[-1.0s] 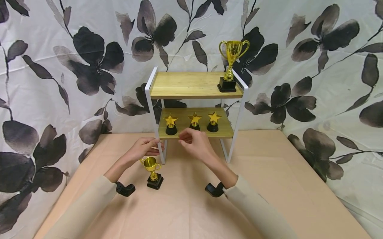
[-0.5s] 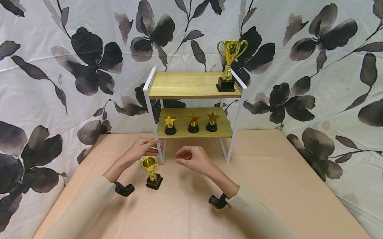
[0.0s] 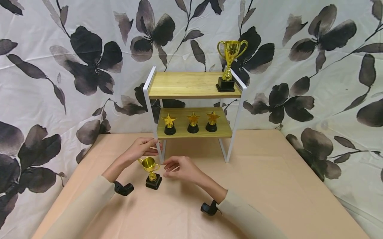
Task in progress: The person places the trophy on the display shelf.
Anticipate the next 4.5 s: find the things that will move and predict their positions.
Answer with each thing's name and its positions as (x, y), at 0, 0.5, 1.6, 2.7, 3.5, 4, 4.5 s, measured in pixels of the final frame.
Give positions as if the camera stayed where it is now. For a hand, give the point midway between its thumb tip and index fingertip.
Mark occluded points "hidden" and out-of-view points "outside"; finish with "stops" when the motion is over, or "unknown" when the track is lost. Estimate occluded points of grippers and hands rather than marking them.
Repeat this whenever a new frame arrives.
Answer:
gold cup trophy with black base: (151, 173) (151, 173) (153, 172) (171, 153) (185, 113) (193, 81) (197, 71)
right hand: (168, 170) (156, 174) (155, 172) (174, 154) (188, 115) (195, 82) (199, 72)

